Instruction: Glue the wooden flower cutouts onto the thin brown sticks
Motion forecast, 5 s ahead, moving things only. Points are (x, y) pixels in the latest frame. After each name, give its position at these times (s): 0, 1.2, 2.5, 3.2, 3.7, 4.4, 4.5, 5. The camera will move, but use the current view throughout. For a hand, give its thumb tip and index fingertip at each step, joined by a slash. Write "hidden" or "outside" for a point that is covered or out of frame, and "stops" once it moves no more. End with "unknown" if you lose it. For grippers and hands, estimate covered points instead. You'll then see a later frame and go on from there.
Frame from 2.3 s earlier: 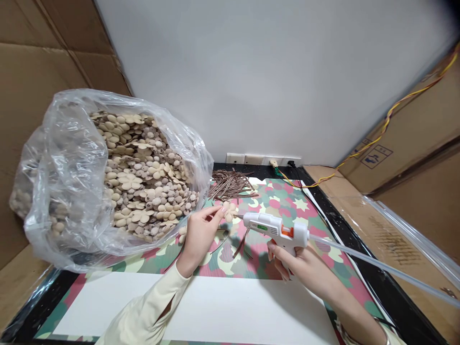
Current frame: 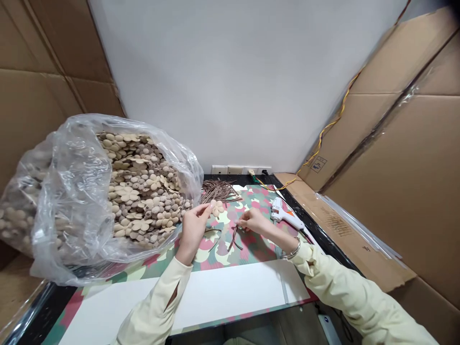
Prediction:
wooden flower cutout: (218, 208) (226, 217) (230, 218) (228, 214) (229, 215) stops
thin brown stick pair: (234, 238) (231, 236) (235, 227) stops
left hand: (215, 206)/(215, 205) (225, 212)/(227, 214) (232, 216)/(235, 220) (233, 215)/(232, 218) (230, 214)/(231, 215) stops
right hand: (235, 222)/(245, 230) (239, 226)/(241, 232) (199, 186)/(203, 194) unknown

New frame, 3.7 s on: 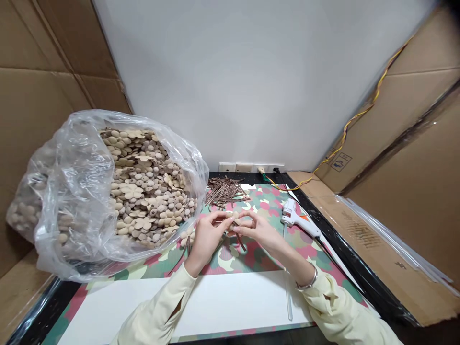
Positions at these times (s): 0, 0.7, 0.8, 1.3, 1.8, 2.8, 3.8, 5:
wooden flower cutout: (234, 218) (234, 217) (235, 217) (235, 215) (232, 215) (204, 199) (308, 178) (271, 196)
thin brown stick pair: (239, 239) (240, 236) (240, 235) (239, 236) (231, 228) (216, 213) (303, 195) (266, 217)
left hand: (234, 218)/(235, 218) (233, 217)/(232, 216) (233, 216)/(233, 216) (234, 216)/(235, 216) (231, 214)/(234, 215) (203, 198)/(203, 196) (313, 174)/(307, 177) (283, 189)/(279, 191)
right hand: (236, 227)/(236, 218) (236, 223)/(241, 214) (237, 222)/(242, 213) (241, 223)/(236, 217) (240, 230)/(230, 225) (267, 232)/(253, 232) (251, 234)/(243, 232) (274, 201)/(271, 208)

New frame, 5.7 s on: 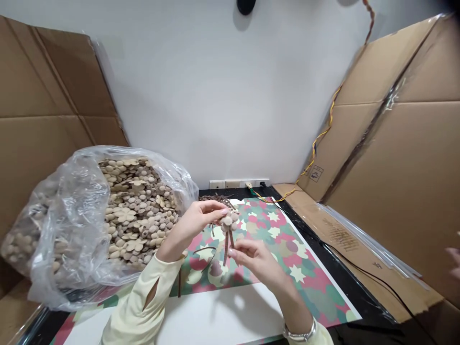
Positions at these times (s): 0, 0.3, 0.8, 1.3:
wooden flower cutout: (229, 220) (237, 275) (240, 256) (239, 251)
thin brown stick pair: (228, 244) (239, 260) (246, 257) (252, 254)
left hand: (229, 210)/(231, 213) (226, 222)/(231, 228) (241, 281)/(238, 261) (243, 256)/(246, 260)
right hand: (232, 253)/(231, 262) (239, 265)/(238, 273) (249, 259)/(240, 257) (286, 270)/(276, 257)

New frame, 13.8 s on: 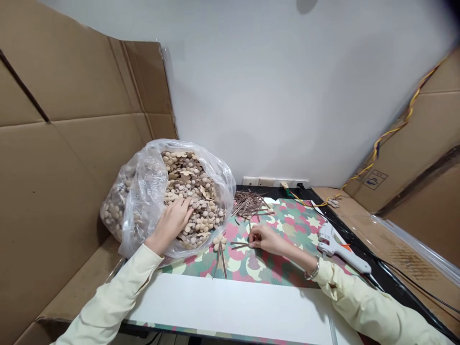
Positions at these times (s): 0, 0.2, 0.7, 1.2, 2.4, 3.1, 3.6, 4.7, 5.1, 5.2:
white hot glue gun: (340, 249) (340, 249) (340, 249) (340, 249) (303, 218) (274, 227) stops
wooden flower cutout: hidden (185, 202) (225, 213) (236, 230) (247, 229) stops
thin brown stick pair: (241, 245) (241, 244) (242, 248) (255, 245) stops
left hand: (192, 208)/(194, 201) (187, 204)/(188, 193) (228, 216)/(232, 211) (238, 227)/(239, 233) (244, 225)/(246, 230) (246, 226)/(248, 231) (246, 226)/(249, 231) (246, 226)/(248, 231) (245, 225)/(248, 228) (245, 224)/(248, 227)
right hand: (252, 244)/(253, 245) (252, 242)/(252, 245) (247, 240)/(242, 243) (299, 223)/(289, 222) (305, 242)/(309, 262) (278, 252)/(285, 277) (279, 252)/(285, 277) (279, 252)/(290, 278) stops

